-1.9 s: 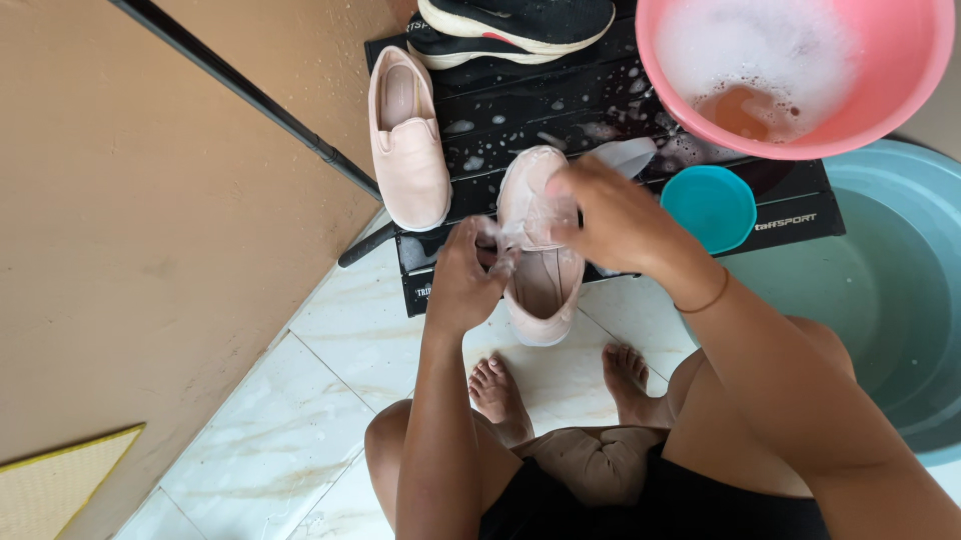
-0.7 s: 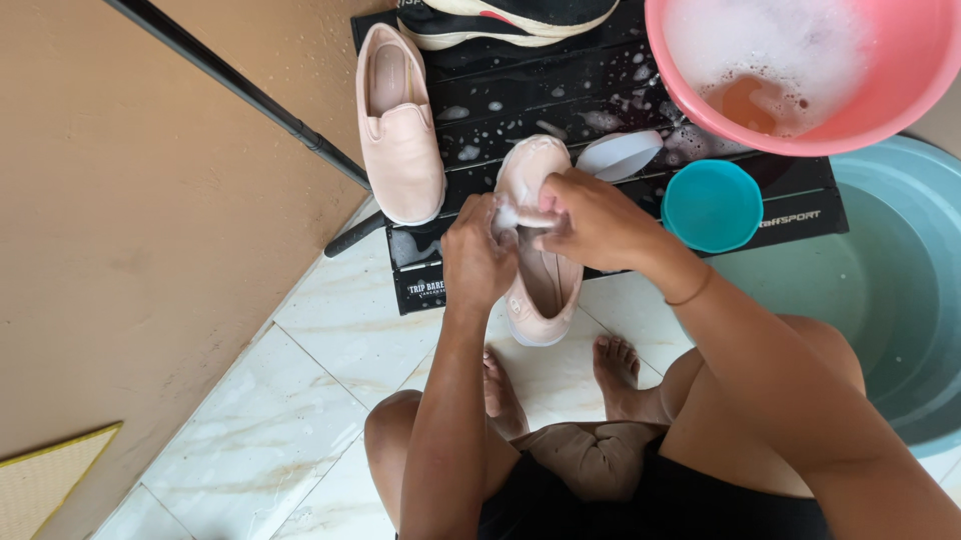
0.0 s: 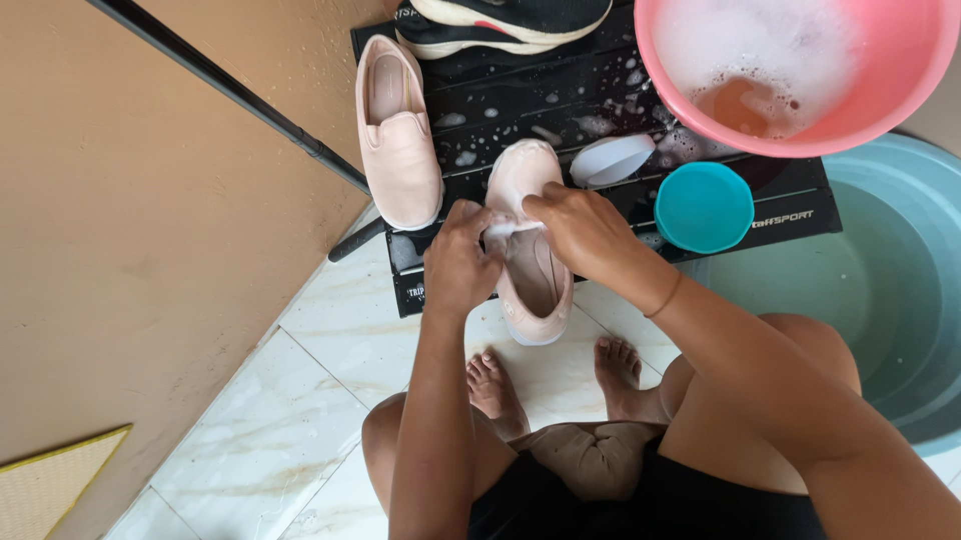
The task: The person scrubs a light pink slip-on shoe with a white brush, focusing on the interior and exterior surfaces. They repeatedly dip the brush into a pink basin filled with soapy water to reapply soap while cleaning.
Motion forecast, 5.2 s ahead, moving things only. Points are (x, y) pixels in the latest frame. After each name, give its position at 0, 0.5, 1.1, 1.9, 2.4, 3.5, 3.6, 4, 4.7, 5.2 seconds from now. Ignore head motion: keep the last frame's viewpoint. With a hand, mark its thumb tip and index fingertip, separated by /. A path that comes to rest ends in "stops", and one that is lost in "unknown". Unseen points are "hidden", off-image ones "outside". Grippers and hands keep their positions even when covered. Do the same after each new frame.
light pink slip-on shoe: (530, 241) (529, 240) (528, 236) (529, 238) (534, 235) (537, 211) stops
white scrub brush: (611, 160) (611, 160) (618, 107) (523, 236) (517, 246) (524, 258) (528, 219) (524, 248) (530, 202) (527, 205)
left hand: (498, 238)/(508, 224) (503, 245)/(523, 219) (536, 341)/(522, 213) (545, 321)/(513, 217) (583, 336)/(489, 238) (559, 312)/(494, 234) (559, 310)/(495, 237) (558, 313)/(495, 239) (561, 310)/(496, 242) (563, 306)/(497, 239)
right hand: (553, 224)/(536, 220) (562, 232)/(540, 234) (592, 132)/(604, 79) (524, 267)/(515, 229) (521, 272)/(509, 240) (520, 282)/(513, 255) (523, 240)/(518, 213) (517, 265)/(515, 240) (525, 218)/(530, 194) (518, 224)/(522, 198)

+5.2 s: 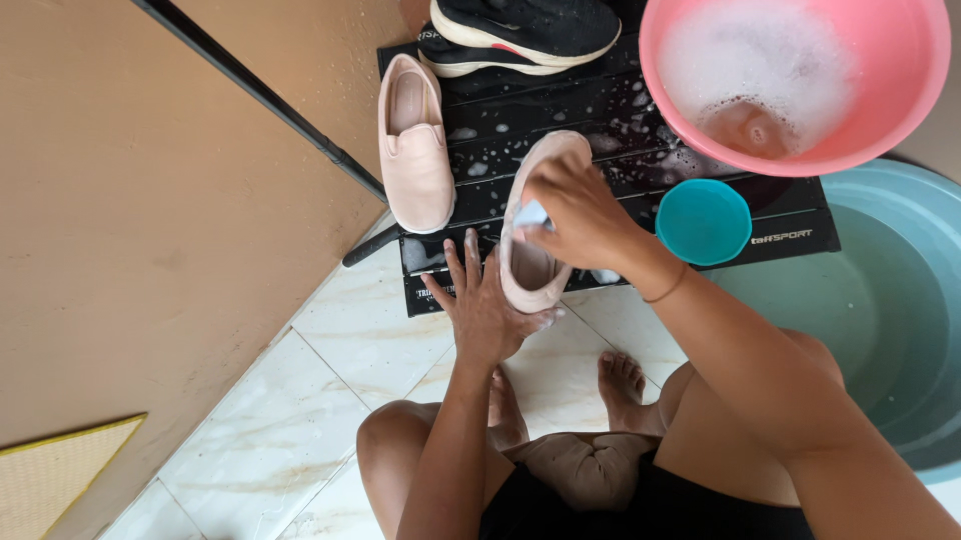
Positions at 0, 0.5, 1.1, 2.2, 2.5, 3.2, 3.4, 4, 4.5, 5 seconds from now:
white scrub brush: (532, 216) (529, 222) (526, 247) (540, 257) (537, 242) (535, 256) (541, 237) (536, 259) (529, 261) (526, 261)
right hand: (523, 234)/(527, 210) (520, 236)/(518, 218) (509, 268)/(509, 245) (530, 283)/(520, 255) (534, 255)/(529, 230) (526, 284)/(524, 252) (530, 259)/(531, 231) (530, 290)/(530, 258) (525, 286)/(527, 257) (517, 288)/(523, 261)

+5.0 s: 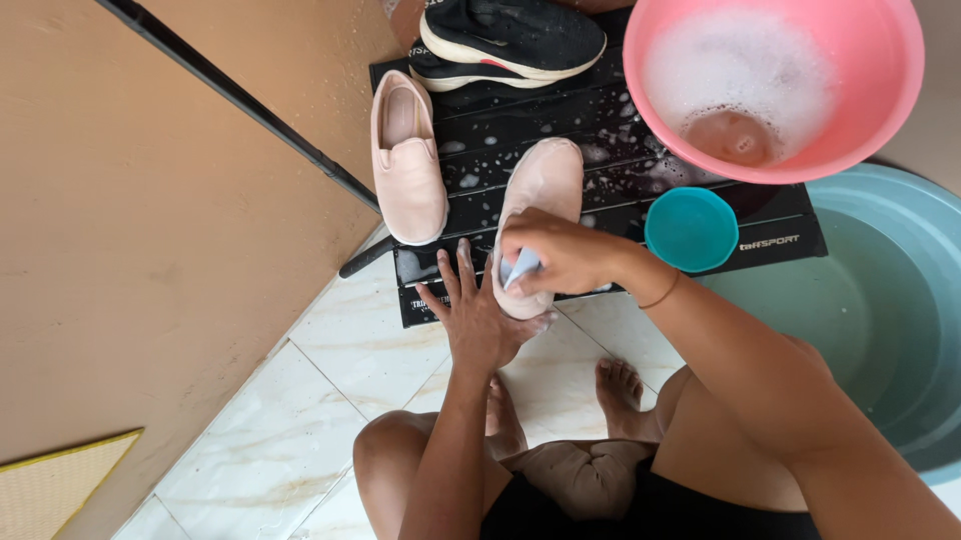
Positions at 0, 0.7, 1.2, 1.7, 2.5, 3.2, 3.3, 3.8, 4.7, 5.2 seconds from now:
white scrub brush: (521, 267) (521, 245) (521, 235) (525, 223) (521, 245) (529, 212) (518, 258) (524, 262) stops
right hand: (513, 294)/(518, 267) (515, 263)/(511, 239) (510, 255)/(513, 225) (515, 237)/(519, 219) (508, 261)/(510, 237) (522, 227)/(533, 203) (512, 278)/(514, 256) (518, 265)/(512, 246) (526, 282)/(516, 250) (522, 286)/(511, 254)

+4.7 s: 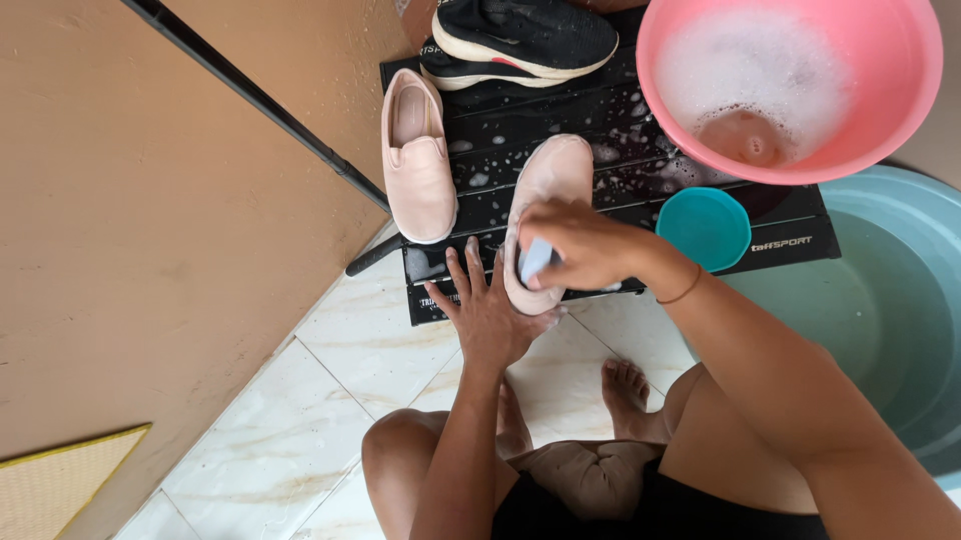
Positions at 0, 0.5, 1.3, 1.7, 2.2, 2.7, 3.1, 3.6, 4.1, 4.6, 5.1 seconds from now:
light pink slip-on shoe: (548, 222) (549, 220) (546, 222) (542, 222) (543, 222) (529, 225) (489, 220) (502, 250) (532, 278) (550, 283) (558, 259)
white scrub brush: (536, 260) (534, 259) (531, 232) (523, 235) (539, 196) (578, 159) (538, 178) (530, 194) (572, 191) (548, 229) (543, 231)
left hand: (565, 313)/(503, 250) (565, 316)/(504, 249) (566, 312)/(502, 250) (564, 314)/(501, 249) (564, 313)/(502, 250) (508, 295)/(479, 226) (441, 255)/(395, 204) (438, 237)/(413, 212) (500, 255)/(472, 212) (497, 260)/(468, 187) (495, 245)/(490, 244)
right hand: (534, 283)/(524, 251) (530, 287)/(519, 255) (526, 248)/(521, 221) (517, 252)/(518, 227) (533, 215)/(547, 185) (562, 166)/(590, 148) (541, 178)/(549, 179) (537, 185)/(547, 194) (575, 167)/(586, 177) (548, 254)/(561, 223) (549, 253)/(552, 217)

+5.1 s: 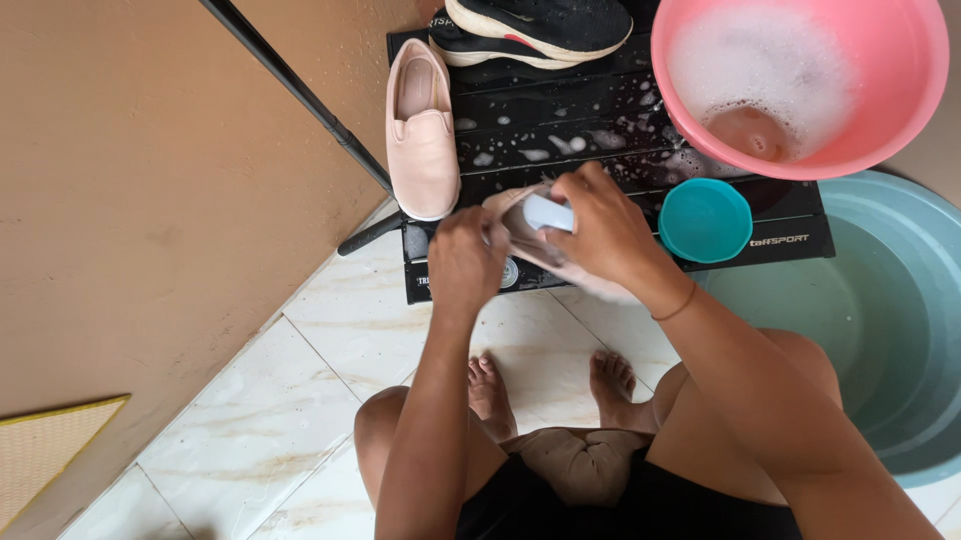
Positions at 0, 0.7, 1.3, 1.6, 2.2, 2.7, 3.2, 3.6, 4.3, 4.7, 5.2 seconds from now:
light pink slip-on shoe: (560, 245) (581, 225) (581, 233) (581, 237) (586, 232) stops
white scrub brush: (547, 214) (532, 217) (580, 213) (543, 230) (528, 218) (534, 214) (511, 252) (518, 222) (506, 274) (532, 203) (521, 230)
left hand: (497, 227)/(492, 226) (514, 259)/(494, 203) (516, 279)/(495, 220) (559, 294)/(502, 229) (551, 277)/(515, 244) (555, 272)/(510, 229) (535, 272)/(507, 243) (543, 276)/(505, 239) (531, 275)/(504, 250) (554, 269)/(513, 232) (548, 272)/(508, 236)
right hand: (551, 238)/(557, 201) (530, 236)/(525, 208) (583, 222)/(572, 190) (568, 227)/(538, 209) (518, 240)/(510, 206) (529, 230)/(533, 204) (503, 276)/(511, 244) (506, 255)/(518, 220) (502, 307)/(505, 270) (517, 222)/(532, 196) (510, 255)/(519, 217)

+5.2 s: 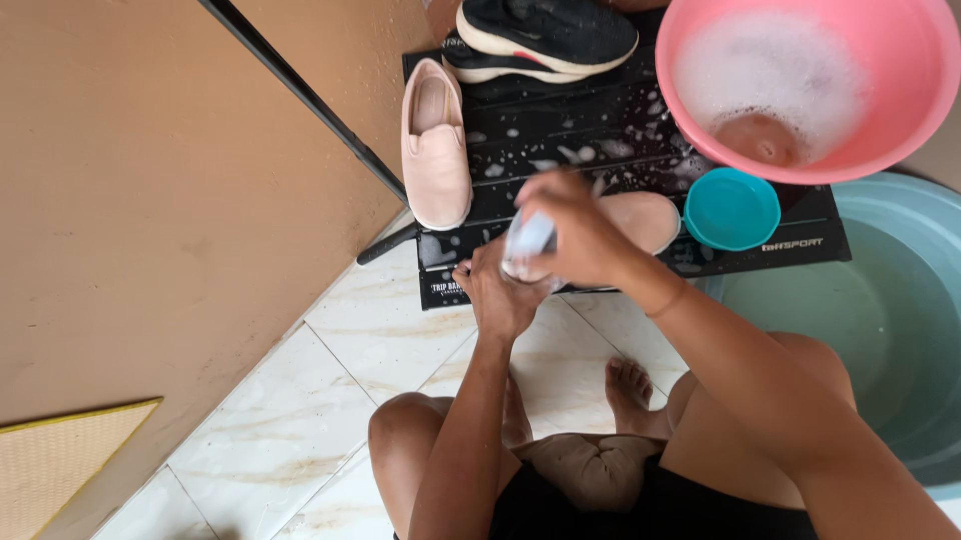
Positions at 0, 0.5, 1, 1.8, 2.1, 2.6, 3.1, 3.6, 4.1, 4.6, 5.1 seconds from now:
white scrub brush: (529, 239) (518, 274) (515, 288) (542, 231) (532, 255) (545, 233) (528, 253) (533, 248) (534, 272) (529, 267) (542, 242)
left hand: (558, 280)/(518, 245) (546, 282)/(515, 259) (541, 276)/(513, 262) (554, 269)/(529, 255) (550, 265)/(529, 251) (549, 258)/(528, 271) (537, 263)/(526, 262) (538, 263)/(528, 255) (546, 270)/(531, 259) (540, 265)/(527, 256) (548, 261)/(531, 255)
right hand: (519, 263)/(527, 226) (505, 302)/(511, 265) (503, 324)/(505, 281) (528, 256)/(541, 223) (516, 283)/(533, 249) (534, 255)/(544, 226) (521, 277)/(534, 248) (521, 261)/(542, 242) (515, 297)/(534, 267) (510, 296)/(531, 262) (526, 265)/(545, 237)

